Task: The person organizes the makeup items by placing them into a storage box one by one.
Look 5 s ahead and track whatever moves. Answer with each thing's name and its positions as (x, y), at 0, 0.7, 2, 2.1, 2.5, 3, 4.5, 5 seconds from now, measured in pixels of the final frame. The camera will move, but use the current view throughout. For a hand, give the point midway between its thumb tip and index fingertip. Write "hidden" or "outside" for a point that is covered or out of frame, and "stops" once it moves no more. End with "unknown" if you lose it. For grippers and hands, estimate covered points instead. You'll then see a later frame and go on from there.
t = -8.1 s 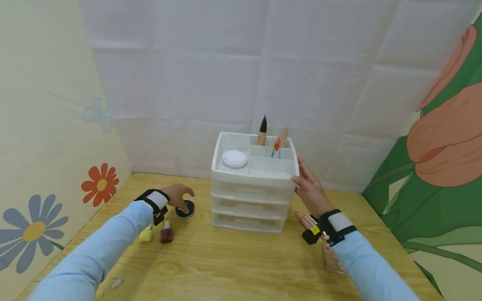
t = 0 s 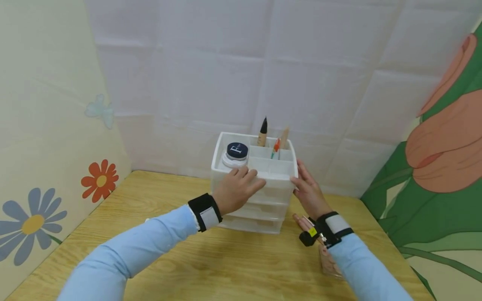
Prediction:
clear plastic drawer: (254, 191) (253, 192) (250, 205) (250, 206) (252, 213) stops
left hand: (267, 182) (265, 183) (267, 211) (266, 213) (267, 222) (266, 227) (163, 221) (157, 234)

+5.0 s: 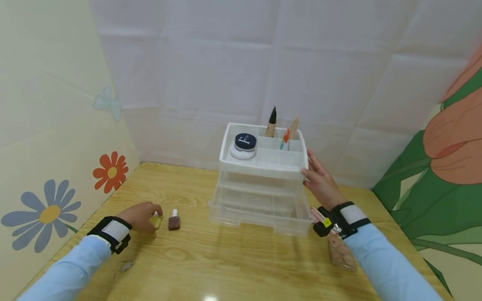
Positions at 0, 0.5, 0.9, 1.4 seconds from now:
yellow nail polish bottle: (156, 221) (157, 221) (157, 222) (157, 210)

